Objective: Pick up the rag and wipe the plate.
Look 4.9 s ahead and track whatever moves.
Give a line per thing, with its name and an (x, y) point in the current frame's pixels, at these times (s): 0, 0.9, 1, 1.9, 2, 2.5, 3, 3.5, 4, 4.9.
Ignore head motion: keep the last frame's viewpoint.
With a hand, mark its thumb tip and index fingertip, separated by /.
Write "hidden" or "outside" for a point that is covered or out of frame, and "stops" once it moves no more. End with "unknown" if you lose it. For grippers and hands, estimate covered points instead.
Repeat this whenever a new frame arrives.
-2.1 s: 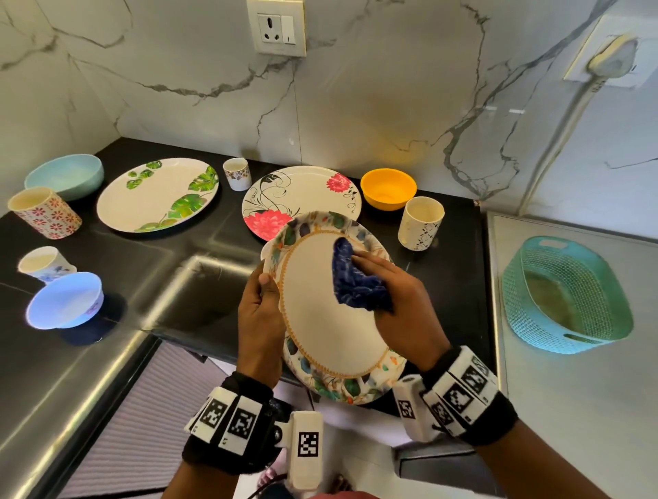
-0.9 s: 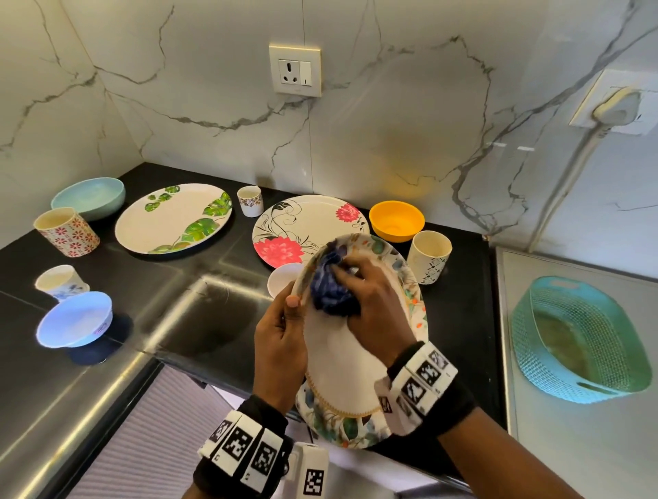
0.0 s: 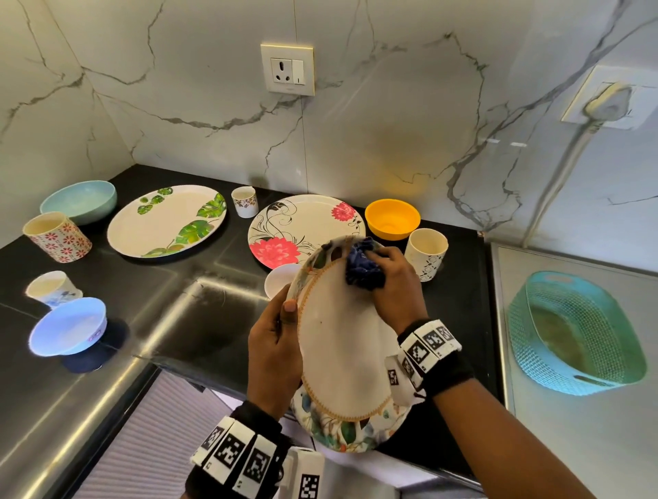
dark blue checked rag: (363, 266) (327, 297) (353, 270) (309, 341) (314, 329) (312, 371) (312, 378) (350, 320) (383, 296) (355, 314)
left hand: (292, 303)/(303, 287) (283, 304)/(302, 291) (286, 309)/(307, 302) (274, 295)/(311, 288) (279, 297)/(312, 285) (274, 301)/(307, 287) (275, 297)/(302, 288) (290, 304)/(303, 295) (293, 305)/(302, 291) (288, 297)/(299, 286)
right hand: (363, 283)/(364, 252) (336, 316)/(329, 277) (354, 291)/(353, 259) (322, 349)/(304, 318) (328, 340)/(313, 306) (312, 382)/(298, 349) (308, 392)/(300, 361) (358, 332)/(347, 302) (384, 312)/(380, 288) (363, 326)/(355, 296)

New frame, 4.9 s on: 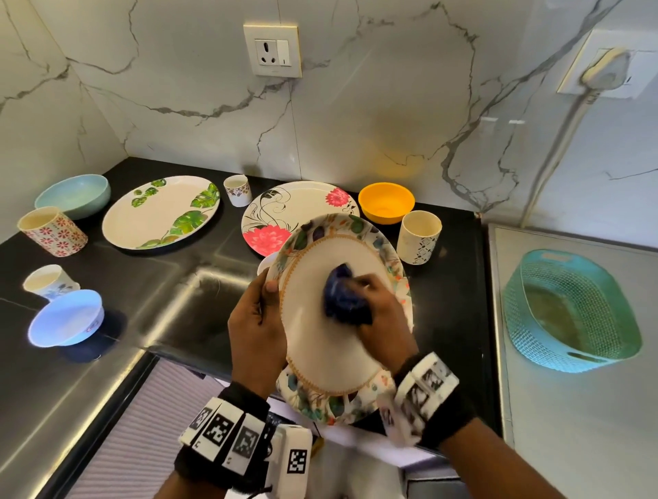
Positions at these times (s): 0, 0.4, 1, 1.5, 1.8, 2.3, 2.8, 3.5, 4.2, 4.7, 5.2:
white plate with multicolored patterned rim: (339, 317) (319, 311) (300, 297) (285, 299) (288, 281) (274, 292) (278, 284) (284, 288) (292, 279) (289, 274) (280, 289)
dark blue checked rag: (344, 297) (346, 294) (287, 358) (311, 339) (286, 358) (334, 266) (247, 343) (249, 347) (291, 389) (317, 379) (365, 337)
left hand: (272, 281)/(284, 271) (257, 274)/(268, 266) (242, 265)/(252, 258) (232, 264)/(246, 259) (238, 251)/(251, 245) (223, 251)/(245, 256) (222, 252)/(242, 245) (236, 252)/(249, 239) (247, 249)/(256, 234) (248, 242)/(258, 225) (247, 243)/(256, 225)
right hand: (353, 309)/(345, 280) (345, 318)/(338, 288) (286, 370)/(285, 337) (311, 356)/(306, 335) (284, 371)/(285, 345) (333, 285)/(337, 258) (252, 360)/(243, 324) (257, 363)/(241, 323) (313, 409)/(291, 369) (336, 395)/(317, 363) (373, 346)/(370, 317)

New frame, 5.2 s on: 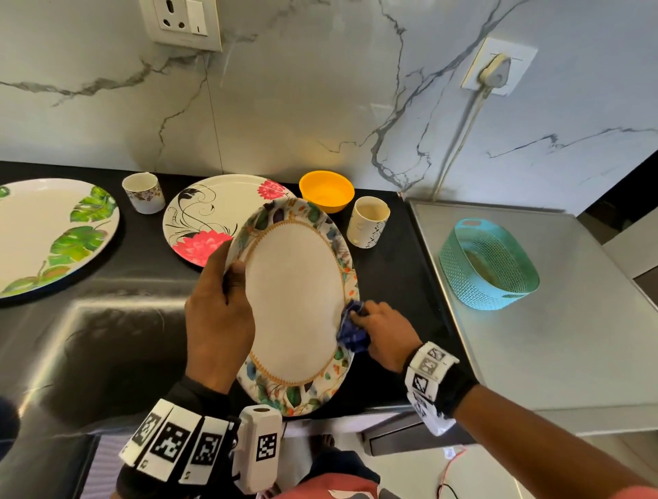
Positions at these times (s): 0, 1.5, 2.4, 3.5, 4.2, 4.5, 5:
white plate with multicolored patterned rim: (293, 305) (299, 298) (289, 300) (285, 309) (290, 293) (343, 279) (349, 350)
dark blue checked rag: (353, 327) (345, 337) (283, 303) (293, 255) (324, 385) (436, 356) (452, 397)
left hand: (242, 260)/(242, 236) (257, 260)/(256, 231) (236, 270)/(238, 246) (217, 287)/(226, 263) (231, 275)/(231, 248) (302, 331)/(310, 295) (340, 414)/(341, 367)
right hand: (364, 334)/(351, 307) (359, 350)/(349, 332) (304, 326)/(284, 273) (300, 274)/(297, 234) (337, 391)/(308, 370) (484, 428)/(441, 334) (454, 385)/(432, 355)

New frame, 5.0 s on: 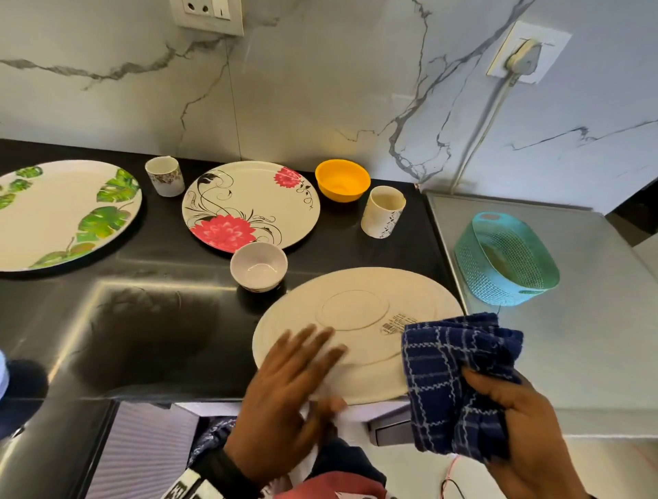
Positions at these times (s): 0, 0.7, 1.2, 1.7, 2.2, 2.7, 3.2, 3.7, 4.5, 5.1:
white plate with multicolored patterned rim: (358, 331) (355, 332) (336, 293) (351, 305) (351, 295) (345, 286) (338, 279) (337, 277) (321, 275) (324, 271)
dark blue checked rag: (459, 383) (430, 410) (431, 258) (363, 206) (316, 237) (350, 195) (377, 212) (372, 209) (348, 227) (361, 220)
left hand: (346, 393)/(349, 348) (286, 286)/(304, 286) (293, 238)/(310, 254) (329, 260)/(337, 275) (315, 269)/(325, 269) (324, 257)/(332, 262) (311, 259)/(318, 273) (307, 257)/(313, 265) (291, 248)/(296, 270) (291, 256)/(291, 284)
right hand: (461, 369)/(441, 341) (426, 404)/(418, 395) (414, 276)/(419, 247) (351, 222)/(351, 184) (307, 243)/(301, 212) (337, 205)/(336, 174) (373, 182)/(367, 172) (357, 193)/(360, 173) (341, 239)/(349, 195) (354, 207)/(350, 184)

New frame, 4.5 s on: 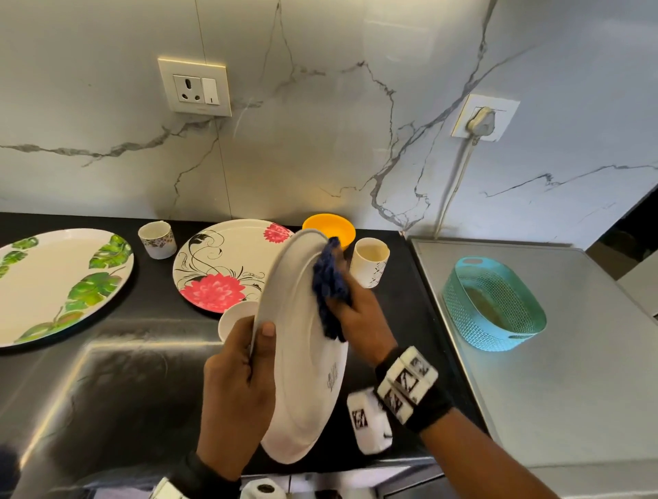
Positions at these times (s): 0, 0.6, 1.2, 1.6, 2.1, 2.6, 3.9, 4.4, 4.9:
white plate with multicolored patterned rim: (301, 345) (301, 344) (310, 362) (303, 345) (296, 343) (304, 341) (280, 354) (280, 355) (297, 365)
dark blue checked rag: (330, 287) (344, 278) (318, 259) (368, 305) (342, 289) (346, 276) (347, 352) (331, 343) (260, 336)
left hand: (271, 321)/(277, 341) (268, 332)/(270, 359) (267, 350)/(286, 367) (260, 343)/(268, 357) (244, 334)/(260, 327) (243, 315)/(264, 329) (205, 343)/(231, 358) (206, 326)/(231, 330) (217, 317)/(255, 307)
right hand: (324, 300)/(331, 256) (336, 267)/(331, 244) (314, 270)/(310, 235) (360, 296)/(364, 269) (342, 276)/(346, 248) (340, 285)/(342, 253) (359, 366)/(347, 342) (339, 352)/(319, 315) (268, 351)/(241, 315)

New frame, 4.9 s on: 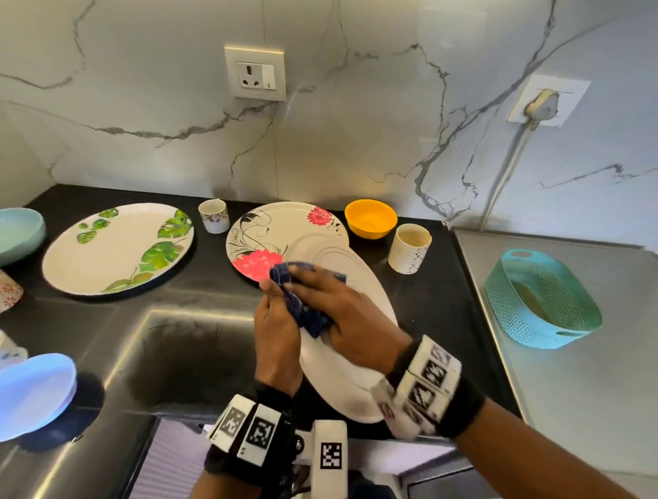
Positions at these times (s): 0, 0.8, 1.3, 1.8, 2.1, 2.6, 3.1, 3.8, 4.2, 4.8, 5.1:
white plate with multicolored patterned rim: (337, 327) (333, 325) (324, 320) (340, 328) (331, 318) (336, 331) (320, 338) (327, 347) (332, 360) (323, 352) (329, 352)
dark blue checked rag: (304, 298) (318, 360) (348, 395) (328, 354) (339, 380) (401, 386) (376, 382) (348, 362) (325, 290) (318, 376) (342, 280)
left hand: (269, 276)/(302, 272) (269, 279)/(318, 289) (265, 290)/(284, 286) (283, 298)/(304, 297) (275, 299)/(293, 300) (274, 309)/(291, 307) (251, 317)/(272, 325) (265, 331)/(287, 337) (276, 337)/(296, 350) (256, 337)/(277, 347) (274, 331)/(293, 347)
right hand: (311, 313)/(289, 278) (329, 385)/(299, 353) (366, 419)/(333, 398) (338, 374)/(315, 345) (346, 399)/(325, 375) (416, 409)/(387, 377) (388, 403)/(369, 364) (355, 383)/(336, 341) (335, 313)/(318, 276) (334, 404)/(305, 371) (352, 297)/(341, 263)

